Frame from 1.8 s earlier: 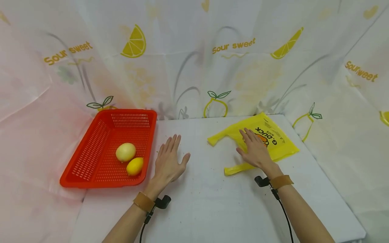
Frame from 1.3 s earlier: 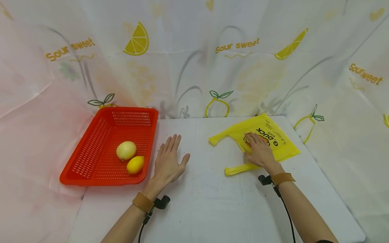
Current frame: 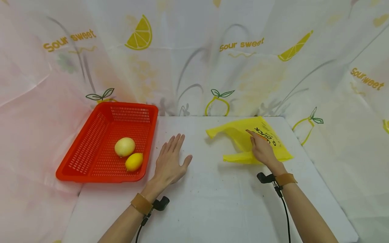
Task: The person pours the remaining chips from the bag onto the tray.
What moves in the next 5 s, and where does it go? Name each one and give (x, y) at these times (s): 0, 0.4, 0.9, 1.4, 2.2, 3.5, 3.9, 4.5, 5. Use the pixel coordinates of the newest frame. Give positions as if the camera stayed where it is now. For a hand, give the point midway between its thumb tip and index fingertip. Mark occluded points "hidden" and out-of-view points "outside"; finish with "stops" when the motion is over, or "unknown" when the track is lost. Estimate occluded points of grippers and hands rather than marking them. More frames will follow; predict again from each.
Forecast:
yellow plastic bag with duck print: (253, 139) (248, 140) (242, 140) (240, 141) (242, 141) (245, 140) stops
red plastic basket: (112, 142) (112, 142) (112, 142) (112, 142) (112, 142) (118, 140) (124, 142) (127, 145) (128, 146)
left hand: (184, 147) (183, 146) (176, 142) (156, 134) unknown
right hand: (246, 135) (246, 135) (245, 130) (244, 129) (244, 129) (248, 128) stops

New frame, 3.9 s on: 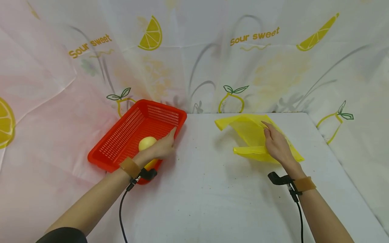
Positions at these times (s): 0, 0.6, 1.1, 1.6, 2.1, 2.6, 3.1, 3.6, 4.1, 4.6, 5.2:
pale yellow round pear: (148, 144) (148, 144) (148, 144) (148, 144) (148, 144) (151, 147) (153, 146) (153, 141) (156, 134) (179, 132) (205, 132)
left hand: (172, 136) (175, 141) (169, 131) (154, 129) (153, 133) (155, 141) (157, 146) (155, 143) (158, 135) (177, 132) (196, 132)

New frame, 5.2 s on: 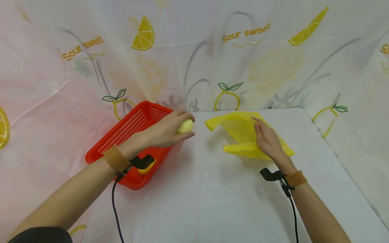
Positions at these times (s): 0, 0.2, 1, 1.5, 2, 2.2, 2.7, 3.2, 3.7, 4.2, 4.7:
yellow plastic bag with duck print: (246, 135) (243, 135) (240, 136) (239, 139) (240, 140) (240, 142) (239, 140) (238, 140) (232, 138) stops
pale yellow round pear: (185, 126) (188, 126) (216, 130) (231, 134) (235, 135) hidden hidden hidden hidden hidden hidden
left hand: (190, 130) (194, 130) (221, 134) (234, 138) (238, 134) (240, 136) (237, 135) (231, 128) (206, 116) (176, 117) (154, 124)
right hand: (251, 120) (247, 121) (240, 122) (240, 121) (240, 122) (242, 122) (242, 121) (242, 121) (241, 120) stops

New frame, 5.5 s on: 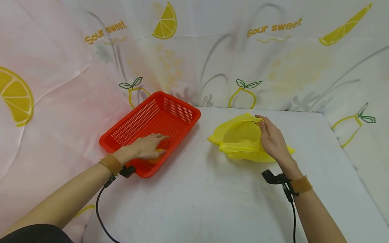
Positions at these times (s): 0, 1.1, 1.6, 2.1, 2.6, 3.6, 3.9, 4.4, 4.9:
yellow plastic bag with duck print: (246, 138) (246, 138) (247, 138) (247, 138) (247, 138) (252, 138) (252, 138) (255, 140) (257, 139)
yellow lemon: (156, 155) (157, 142) (159, 128) (171, 124) (193, 121) (235, 123) (245, 127) (250, 129) (252, 129)
left hand: (164, 145) (160, 144) (162, 131) (175, 125) (197, 123) (238, 126) (247, 131) (251, 132) (258, 128)

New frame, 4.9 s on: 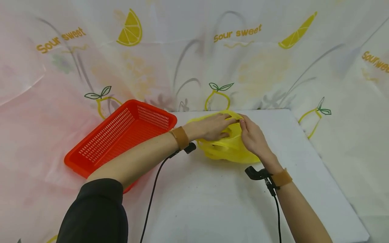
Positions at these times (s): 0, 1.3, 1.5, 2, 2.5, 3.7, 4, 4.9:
yellow plastic bag with duck print: (231, 140) (229, 139) (228, 138) (227, 137) (228, 138) (231, 137) (230, 139) (229, 148)
left hand: (231, 129) (217, 128) (212, 123) (197, 119) (199, 130) (217, 133) (212, 125) (206, 119)
right hand: (235, 118) (236, 117) (237, 117) (239, 117) (240, 116) (241, 117) (236, 117) (219, 135)

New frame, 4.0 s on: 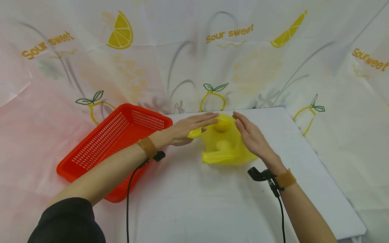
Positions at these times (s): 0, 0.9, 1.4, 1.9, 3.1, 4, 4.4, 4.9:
yellow plastic bag with duck print: (226, 140) (225, 150) (227, 144) (225, 146) (222, 139) (213, 134) (214, 131) (215, 138)
left hand: (208, 127) (201, 121) (197, 120) (194, 120) (193, 120) (193, 113) (198, 109) (199, 105)
right hand: (231, 118) (215, 136) (196, 171) (190, 185) (202, 154) (217, 135) (225, 122) (231, 111)

